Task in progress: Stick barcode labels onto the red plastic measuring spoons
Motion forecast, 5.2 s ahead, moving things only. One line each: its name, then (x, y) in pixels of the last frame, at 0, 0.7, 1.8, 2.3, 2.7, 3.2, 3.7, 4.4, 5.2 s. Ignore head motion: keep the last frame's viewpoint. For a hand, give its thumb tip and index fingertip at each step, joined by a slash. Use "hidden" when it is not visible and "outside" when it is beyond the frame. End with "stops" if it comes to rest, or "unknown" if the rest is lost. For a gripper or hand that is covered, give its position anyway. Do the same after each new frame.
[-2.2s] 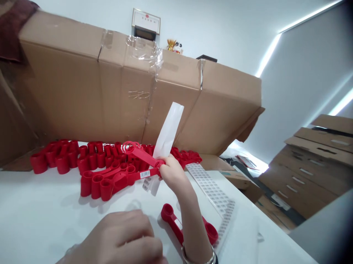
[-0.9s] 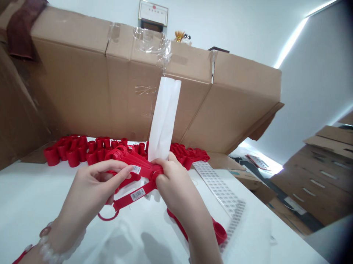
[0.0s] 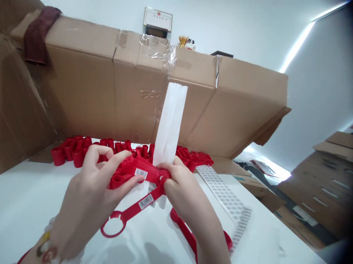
bunch of red plastic measuring spoons: (141, 185) (142, 184) (153, 174) (145, 174) (145, 173) (148, 177) (129, 197) (129, 197) (134, 192)
white label backing strip: (168, 133) (170, 137) (183, 141) (174, 140) (173, 141) (174, 139) (159, 133) (159, 132) (166, 132)
barcode label: hidden hidden hidden hidden hidden (139, 193) (133, 180) (133, 179) (140, 175)
left hand: (136, 169)/(126, 154) (122, 168)/(126, 160) unknown
right hand: (170, 182)/(157, 182) (172, 180)/(158, 178) (181, 175)/(164, 170) (174, 179)/(154, 171) (172, 176)/(156, 170) (175, 177)/(165, 179) (162, 188)/(152, 189) (162, 189)/(147, 186) (169, 186)/(151, 184)

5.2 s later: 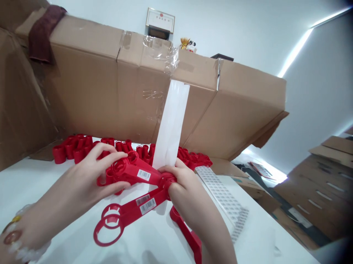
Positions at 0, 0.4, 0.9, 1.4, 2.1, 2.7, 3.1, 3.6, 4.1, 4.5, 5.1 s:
bunch of red plastic measuring spoons: (138, 191) (147, 185) (156, 180) (151, 176) (145, 166) (149, 163) (144, 173) (134, 186) (134, 189) (135, 190) (136, 187)
white label backing strip: (169, 133) (174, 138) (182, 137) (181, 137) (177, 139) (179, 143) (172, 142) (163, 132) (166, 125) (167, 124) (164, 122)
barcode label: (144, 175) (150, 176) (166, 180) (161, 178) (155, 168) (157, 165) (150, 175) (138, 192) (136, 198) stops
barcode label: hidden hidden hidden hidden hidden hidden hidden (131, 166) (136, 170) stops
barcode label: hidden hidden hidden hidden hidden hidden hidden (102, 202) (106, 204) (109, 205) (117, 198)
left hand: (127, 175)/(124, 158) (129, 180)/(130, 169) (136, 204)/(148, 192) (128, 189)/(138, 194) (141, 182)/(143, 174) (144, 196)/(153, 202) unknown
right hand: (172, 185)/(155, 184) (173, 178)/(159, 176) (176, 171)/(162, 165) (176, 174)/(162, 170) (171, 169)/(157, 161) (172, 167)/(162, 164) (168, 170)/(161, 170) (161, 177)/(151, 179) (163, 180)/(152, 180) (164, 182)/(152, 182) (166, 183)/(155, 180)

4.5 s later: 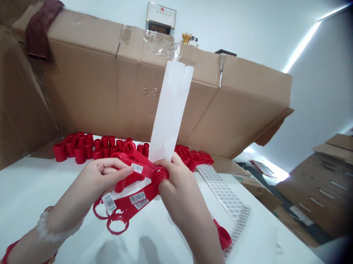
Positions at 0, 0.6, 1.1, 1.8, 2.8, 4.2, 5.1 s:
bunch of red plastic measuring spoons: (136, 188) (137, 185) (137, 184) (136, 190) (140, 185) (141, 181) (135, 194)
white label backing strip: (169, 120) (165, 118) (167, 123) (170, 127) (174, 127) (178, 122) (168, 122)
barcode label: (137, 197) (138, 195) (140, 191) (145, 196) (149, 191) (151, 190) (142, 205)
barcode label: (137, 168) (139, 169) (140, 167) (139, 170) (141, 174) (144, 178) (136, 191)
barcode label: (109, 203) (118, 196) (119, 172) (132, 144) (130, 151) (133, 146) (135, 170)
left hand: (135, 167)/(122, 181) (137, 168)/(113, 179) (118, 159)/(113, 157) (124, 171)/(118, 139) (127, 175)/(120, 148) (121, 176)/(127, 154) (134, 167)/(129, 165)
right hand: (165, 180)/(153, 180) (168, 181)/(156, 178) (169, 178)/(157, 177) (166, 175)/(146, 169) (168, 173)/(149, 163) (172, 173)/(151, 163) (168, 182)/(147, 175)

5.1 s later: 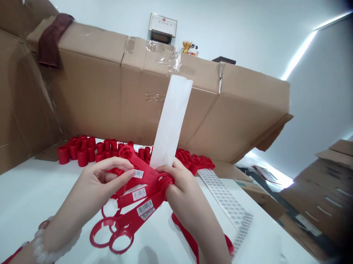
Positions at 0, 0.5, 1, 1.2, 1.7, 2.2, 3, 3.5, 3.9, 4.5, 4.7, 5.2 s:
bunch of red plastic measuring spoons: (138, 197) (139, 198) (140, 198) (140, 197) (142, 195) (143, 190) (141, 193) stops
barcode label: (145, 208) (145, 208) (145, 209) (144, 209) (147, 201) (149, 195) (146, 202) stops
barcode label: (139, 194) (139, 195) (141, 195) (141, 194) (143, 192) (145, 188) (142, 192) stops
left hand: (138, 170)/(132, 168) (140, 173)/(135, 174) (139, 173)/(133, 176) (141, 176)/(133, 180) (143, 173)/(135, 170) (133, 162)/(134, 162) (143, 170)/(133, 171) (144, 169)/(135, 172) (143, 170)/(134, 172) (143, 170)/(135, 171) (144, 170)/(136, 170) (146, 172)/(136, 175)
right hand: (170, 186)/(149, 178) (169, 184)/(148, 177) (170, 184)/(154, 182) (171, 187)/(160, 188) (170, 181)/(157, 181) (172, 178)/(159, 181) (170, 183)/(159, 183) (172, 183)/(159, 184) (172, 183)/(161, 184) (172, 184)/(161, 184) (172, 184)/(165, 186) (173, 184)/(162, 184)

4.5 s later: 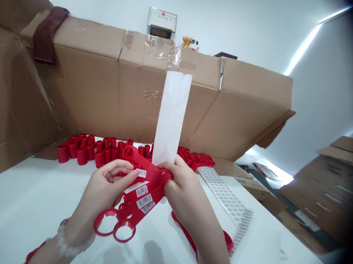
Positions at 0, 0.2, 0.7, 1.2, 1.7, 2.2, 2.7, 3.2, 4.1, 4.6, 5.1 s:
bunch of red plastic measuring spoons: (140, 191) (140, 191) (140, 192) (144, 190) (146, 192) (145, 189) (144, 188) (144, 186) (148, 180) (154, 189) (172, 195)
white label backing strip: (170, 125) (171, 125) (169, 124) (185, 120) (188, 118) (186, 117) (185, 118) (183, 120) (185, 124) (176, 134) (162, 153)
barcode label: (144, 201) (145, 201) (144, 202) (156, 200) (159, 205) (156, 200) (155, 200) (156, 197) (155, 192) (165, 198) hidden
barcode label: (142, 191) (142, 191) (142, 191) (148, 189) (148, 191) (148, 189) (146, 188) (146, 186) (149, 182) (156, 189) hidden
left hand: (142, 167)/(134, 168) (142, 167)/(134, 168) (144, 170)/(134, 173) (121, 167)/(124, 164) (128, 184)/(151, 173) (126, 175)/(136, 163) (118, 174)/(146, 172) (120, 170)/(132, 162) (116, 183)/(141, 186) (125, 188)/(141, 185) (144, 189)/(143, 179)
right hand: (171, 182)/(160, 182) (171, 181)/(164, 184) (172, 182)/(161, 181) (176, 176)/(153, 169) (175, 178)/(152, 168) (172, 174)/(151, 162) (172, 174)/(149, 162) (171, 175)/(150, 162) (173, 174)/(153, 158) (173, 174)/(155, 166) (161, 171)/(155, 169)

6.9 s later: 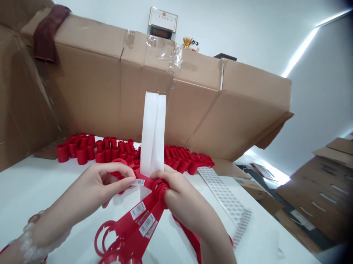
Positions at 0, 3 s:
bunch of red plastic measuring spoons: (139, 209) outside
white label backing strip: (153, 138) (222, 222)
barcode label: (147, 224) outside
barcode label: (138, 210) outside
barcode label: (138, 182) (199, 252)
left hand: (138, 179)/(132, 186) (144, 254)/(151, 223)
right hand: (167, 193)/(150, 192) outside

